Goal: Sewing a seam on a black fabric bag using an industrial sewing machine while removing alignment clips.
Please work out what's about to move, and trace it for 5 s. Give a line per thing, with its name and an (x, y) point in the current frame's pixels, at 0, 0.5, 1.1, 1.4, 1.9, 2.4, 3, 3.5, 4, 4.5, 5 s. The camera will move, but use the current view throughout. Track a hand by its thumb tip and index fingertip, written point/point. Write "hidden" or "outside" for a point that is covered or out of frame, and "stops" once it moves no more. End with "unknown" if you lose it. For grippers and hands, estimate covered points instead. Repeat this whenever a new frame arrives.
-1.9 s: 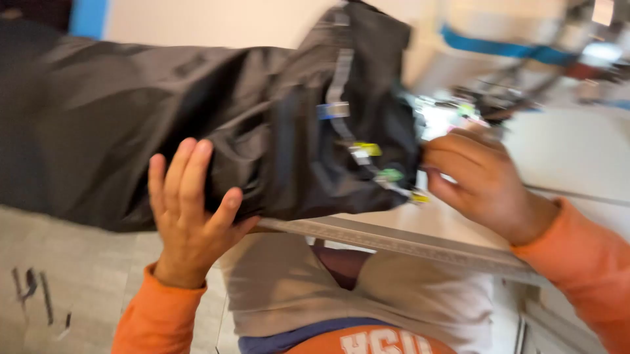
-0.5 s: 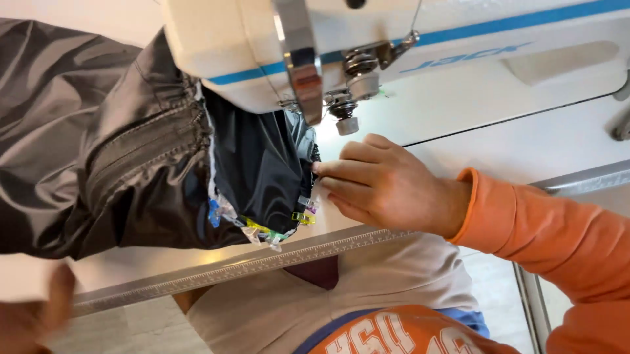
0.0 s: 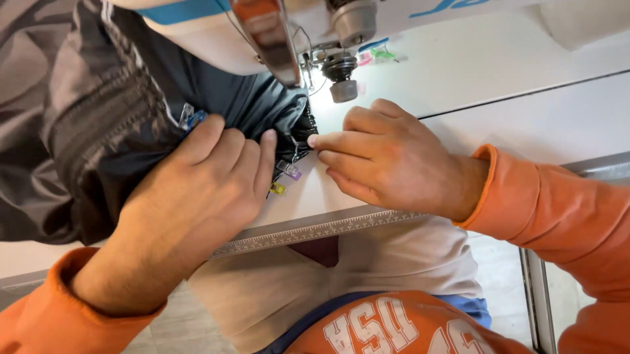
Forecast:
black fabric bag: (123, 113) (131, 117) (130, 128) (125, 130) (127, 132) (127, 135) (138, 140) (143, 144) stops
purple sewing clip: (289, 170) (290, 177) (293, 183) (293, 184) (292, 180) (292, 179) (294, 182) hidden hidden hidden hidden
left hand: (250, 163)/(271, 134) (256, 177)/(250, 179) (261, 178)/(261, 180) (273, 176)/(265, 180) (287, 181)/(265, 171) (275, 178)/(268, 159) (284, 199)/(281, 184) (289, 180)/(278, 194) (287, 181)/(282, 183) (286, 181)/(279, 189) (282, 168)/(275, 178)
right hand: (323, 167)/(326, 162) (326, 153)/(313, 131) (319, 154)/(312, 129) (320, 151)/(311, 127) (316, 150)/(304, 126) (322, 150)/(308, 123) (308, 151)/(308, 144) (313, 150)/(309, 131) (321, 150)/(299, 115) (325, 149)/(299, 111) (319, 146)/(302, 125)

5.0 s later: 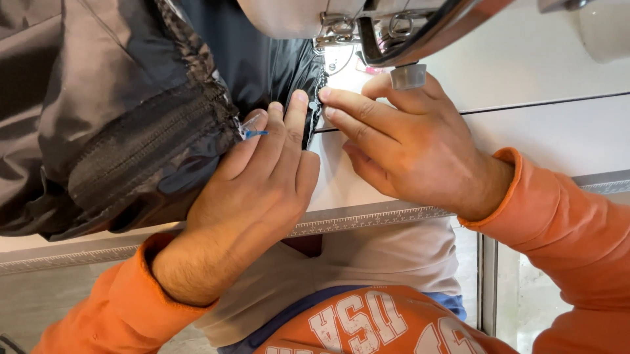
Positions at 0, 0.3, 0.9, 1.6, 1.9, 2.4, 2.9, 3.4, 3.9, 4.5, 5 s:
black fabric bag: (143, 108) (145, 110) (144, 108) (144, 108) (138, 107) (120, 102) (110, 102) (131, 93) (143, 97) (143, 103) (135, 104)
purple sewing clip: hidden hidden (316, 161) hidden hidden hidden hidden (317, 133) (320, 133) (329, 131) (326, 131)
left hand: (307, 159)/(293, 169) (310, 157)/(296, 166) (305, 156)/(290, 170) (315, 159)/(298, 168) (316, 164)/(298, 168) (302, 161)/(296, 161) (296, 141)/(300, 144) (313, 157)/(286, 145) (294, 226)/(280, 201) (305, 164)/(295, 179) (299, 165)/(293, 176)
right hand: (346, 136)/(330, 111) (347, 136)/(326, 112) (345, 135)/(327, 115) (352, 131)/(342, 116) (349, 136)/(330, 101) (349, 138)/(323, 97) (346, 133)/(317, 80) (358, 122)/(348, 106) (353, 134)/(335, 112) (359, 130)/(338, 108) (354, 131)/(345, 112)

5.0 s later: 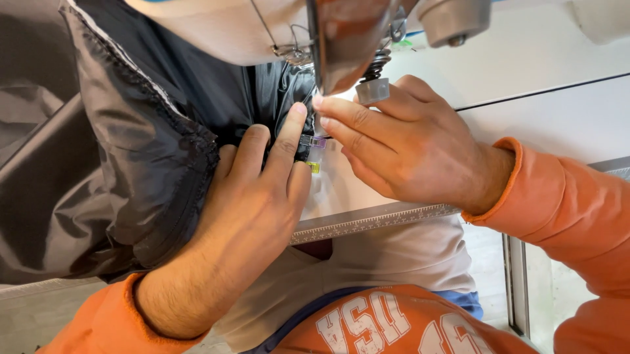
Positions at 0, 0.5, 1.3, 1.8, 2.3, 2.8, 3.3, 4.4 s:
black fabric bag: (128, 133) (121, 133) (136, 154) (136, 158) (125, 166) (60, 126) (72, 116) (99, 114)
purple sewing clip: (313, 142) (310, 142) (309, 132) (301, 124) (314, 130) (310, 133) hidden hidden
yellow sewing clip: (312, 167) (311, 167) (312, 156) (306, 149) (318, 155) (319, 155) (314, 148) (317, 149)
left hand: (290, 176)/(285, 187) (289, 172)/(274, 179) (296, 161)/(287, 153) (285, 160)/(279, 165) (332, 270)/(331, 194) (281, 231)/(296, 120) (285, 224)/(279, 117) (291, 219)/(268, 134)
right hand: (340, 140)/(330, 122) (334, 138)/(317, 111) (339, 140)/(316, 106) (336, 130)/(312, 107) (339, 133)/(327, 119) (349, 141)/(320, 121) (353, 137)/(307, 115) (352, 138)/(315, 119)

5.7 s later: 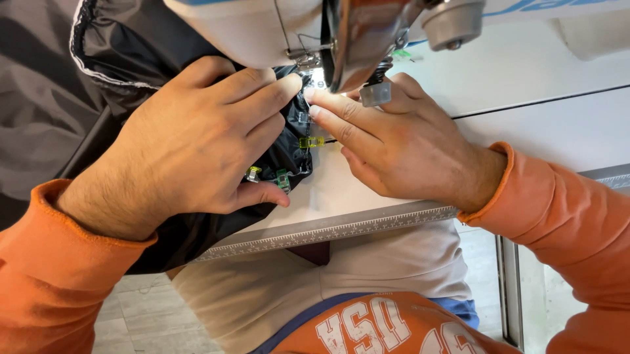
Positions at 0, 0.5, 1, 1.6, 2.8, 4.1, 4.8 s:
yellow sewing clip: (312, 143) (313, 142) (311, 143) (311, 143) (312, 139) (319, 120) (320, 122)
left hand: (294, 204)/(274, 107) (294, 204)/(270, 110) (289, 208)/(263, 113) (290, 212)/(272, 121) (295, 211)/(264, 117) (319, 192)/(270, 109) (273, 148)/(237, 184)
right hand: (341, 137)/(316, 108) (343, 142)/(315, 94) (337, 143)/(321, 102) (339, 143)/(319, 102) (343, 140)/(316, 110) (364, 108)/(362, 103) (356, 119)/(336, 122)

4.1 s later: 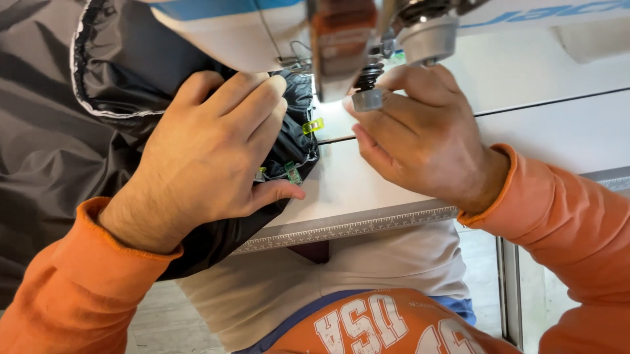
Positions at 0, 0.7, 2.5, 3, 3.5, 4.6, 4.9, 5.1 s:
black fabric bag: (108, 123) (99, 127) (41, 191) (56, 134) (45, 77) (64, 86) (69, 91) (70, 86)
yellow sewing clip: (313, 126) (313, 129) (319, 142) (336, 127) (312, 126) (314, 130) (307, 128) (306, 125)
left hand: (313, 196)/(265, 115) (265, 156)/(231, 190) outside outside unknown
right hand: (356, 113)/(354, 109) (350, 124)/(329, 128) (353, 147)/(331, 122) (358, 149)/(334, 121) (343, 143)/(332, 127) (340, 153)/(333, 132) (338, 153)/(323, 125) (336, 151)/(323, 125)

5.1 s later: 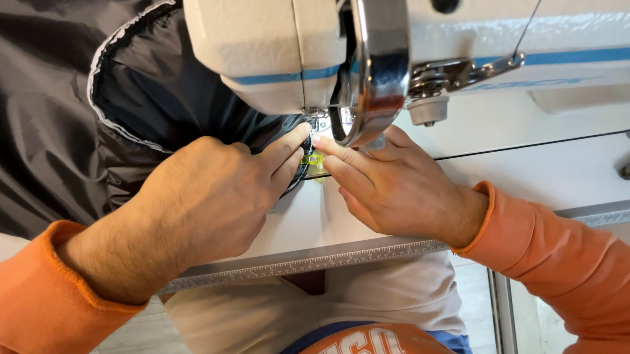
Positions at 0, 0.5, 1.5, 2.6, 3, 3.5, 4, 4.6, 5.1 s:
black fabric bag: (108, 118) (121, 120) (119, 126) (140, 143) (137, 129) (150, 145) (145, 148) (144, 152) (147, 155)
yellow sewing clip: (313, 159) (313, 156) (307, 150) (356, 128) (356, 128) (356, 128) (356, 128) (356, 128) hidden
left hand: (257, 195)/(284, 160) (260, 201)/(289, 162) (263, 193)/(271, 176) (278, 222)/(263, 243) (243, 188)/(241, 209) (301, 228)/(278, 254) (297, 211)/(291, 201) (293, 214)/(281, 210) (294, 217)/(283, 209)
right hand: (339, 184)/(328, 160) (339, 180)/(329, 148) (342, 182)/(327, 166) (345, 170)/(335, 159) (342, 180)/(325, 166) (343, 180)/(328, 169) (344, 187)/(332, 172) (339, 183)/(326, 156) (338, 182)/(322, 152)

